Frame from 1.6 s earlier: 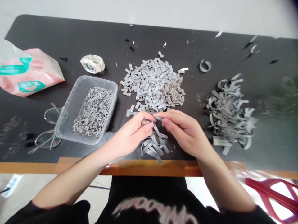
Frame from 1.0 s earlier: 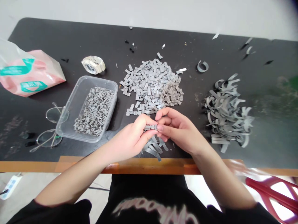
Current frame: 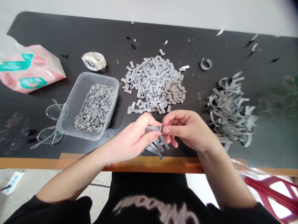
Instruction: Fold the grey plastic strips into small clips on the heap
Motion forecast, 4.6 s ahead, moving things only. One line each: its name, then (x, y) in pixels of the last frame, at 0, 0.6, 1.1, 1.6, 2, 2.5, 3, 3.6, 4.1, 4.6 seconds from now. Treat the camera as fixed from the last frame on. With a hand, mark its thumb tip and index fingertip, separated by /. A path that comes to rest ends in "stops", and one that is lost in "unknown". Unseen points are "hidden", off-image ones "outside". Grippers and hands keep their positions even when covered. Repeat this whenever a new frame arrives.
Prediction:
grey plastic strip: (155, 128) (156, 126) (156, 131) (171, 130) (156, 125) (153, 119) (154, 117) (152, 118) (150, 123) (156, 121)
left hand: (159, 132)/(156, 132) (159, 131)/(155, 130) (163, 134)/(154, 136) (160, 127)/(160, 128) (165, 127)/(154, 132) (157, 115)/(154, 123) (160, 119)/(158, 122) (158, 120)/(156, 124) (157, 125)/(153, 128) (153, 126)/(160, 113)
right hand: (160, 134)/(163, 130) (161, 131)/(163, 126) (158, 134)/(160, 130) (162, 117)/(165, 120) (156, 123)/(158, 125) (159, 128)/(154, 131) (158, 126)/(153, 129) (164, 129)/(154, 133) (160, 136)/(157, 139) (157, 125)/(159, 119)

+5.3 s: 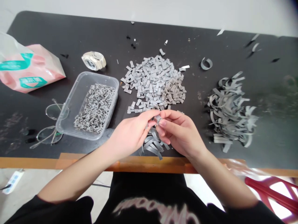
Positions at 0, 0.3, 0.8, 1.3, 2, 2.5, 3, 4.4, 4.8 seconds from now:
grey plastic strip: hidden hidden hidden hidden hidden hidden hidden (156, 128) (158, 122)
left hand: (150, 121)/(158, 113) (150, 123)/(159, 114) (151, 118)/(150, 122) (151, 119)/(153, 122) (151, 117)/(152, 121) (152, 118)/(153, 123) (156, 120)/(156, 127) (168, 131)/(152, 151) (157, 121)/(158, 122)
right hand: (159, 120)/(159, 121) (161, 120)/(162, 124) (157, 122)/(155, 117) (154, 123)/(157, 129) (153, 124)/(156, 133) (157, 121)/(161, 132) (157, 121)/(162, 131) (156, 130)/(156, 133) (158, 124)/(157, 127)

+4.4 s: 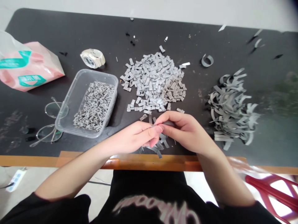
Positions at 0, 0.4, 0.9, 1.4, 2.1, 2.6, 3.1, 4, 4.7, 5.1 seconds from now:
grey plastic strip: (156, 126) (159, 119) (155, 122) (157, 120) (158, 122) (159, 122) (155, 119) (157, 123) (157, 123) (157, 121)
left hand: (168, 128)/(152, 148) (157, 118)/(158, 120) (158, 125)/(158, 122) (162, 121)/(159, 125) (156, 122)/(164, 120) (155, 123)/(161, 121) (155, 121)/(158, 119) (156, 125)/(161, 126) (156, 125)/(159, 125) (153, 123)/(153, 120)
right hand: (156, 128)/(156, 131) (158, 122)/(157, 124) (156, 122)/(153, 124) (164, 119)/(154, 119) (162, 122)/(161, 115) (162, 122)/(163, 115) (160, 118)/(164, 113) (167, 123)/(164, 121) (157, 128)/(164, 122) (158, 123)/(159, 119)

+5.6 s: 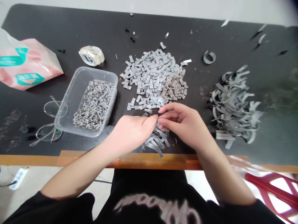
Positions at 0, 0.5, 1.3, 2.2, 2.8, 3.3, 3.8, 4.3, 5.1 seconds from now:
grey plastic strip: (158, 122) (157, 121) (144, 105) (155, 113) (155, 113) (158, 117) (158, 117) (158, 120) (155, 119)
left hand: (155, 123)/(154, 120) (161, 125)/(163, 125) (145, 102)/(146, 105) (156, 114)/(160, 110) (158, 116)/(158, 115) (159, 120)/(164, 120) (160, 121)/(164, 122) (159, 122)/(162, 130) (156, 122)/(156, 122)
right hand: (157, 122)/(159, 114) (161, 123)/(158, 121) (155, 121)/(151, 121) (157, 121)/(161, 119) (168, 126)/(162, 118) (157, 123)/(162, 120) (157, 120)/(165, 120) (160, 118)/(164, 121) (160, 118)/(158, 118)

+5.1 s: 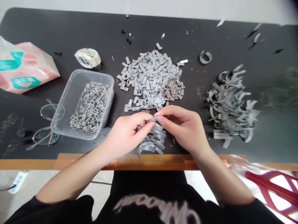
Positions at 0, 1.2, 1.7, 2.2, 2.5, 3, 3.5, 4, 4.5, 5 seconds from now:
grey plastic strip: hidden hidden hidden hidden hidden (152, 117) (154, 120) (149, 122) (156, 121) (161, 112)
handful of small grey buckles: (138, 128) hidden hidden hidden (130, 114) (144, 122) (143, 123) (143, 128) hidden hidden
left hand: (153, 123)/(154, 123) (153, 122)/(153, 127) (154, 123)/(153, 118) (152, 122)/(148, 121) (137, 107)/(141, 105) (147, 117)/(150, 116) (145, 117)/(147, 115) (152, 107)/(150, 123) (156, 115)/(150, 127) (153, 115)/(155, 122)
right hand: (157, 119)/(155, 119) (156, 119)/(153, 118) (153, 117)/(157, 126) (157, 115)/(157, 119) (164, 107)/(163, 100) (155, 118)/(153, 119) (158, 119)/(146, 122) (150, 126)/(145, 127) (158, 118)/(156, 123) (166, 113)/(157, 106)

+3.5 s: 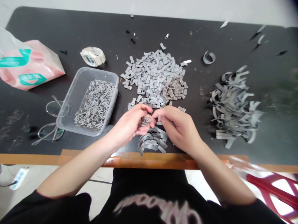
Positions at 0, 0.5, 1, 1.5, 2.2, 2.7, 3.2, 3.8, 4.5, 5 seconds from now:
grey plastic strip: (157, 118) (152, 121) (159, 119) (165, 110) (157, 115) (163, 113) (156, 121) (157, 123) (157, 116) (154, 111)
left hand: (148, 115)/(151, 113) (156, 105)/(153, 121) (159, 113)/(153, 125) (157, 113)/(159, 120) (161, 116)/(157, 122) (160, 116)/(158, 119) (159, 122)/(165, 124) (158, 125)/(160, 125) (152, 119)/(153, 115) (155, 115)/(160, 116)
right hand: (161, 117)/(149, 120) (153, 124)/(148, 125) (161, 116)/(159, 121) (170, 111)/(161, 104) (161, 118)/(157, 123) (163, 122)/(160, 113) (162, 121)/(165, 118) (159, 119)/(164, 116) (156, 112)/(158, 112) (163, 113)/(162, 108)

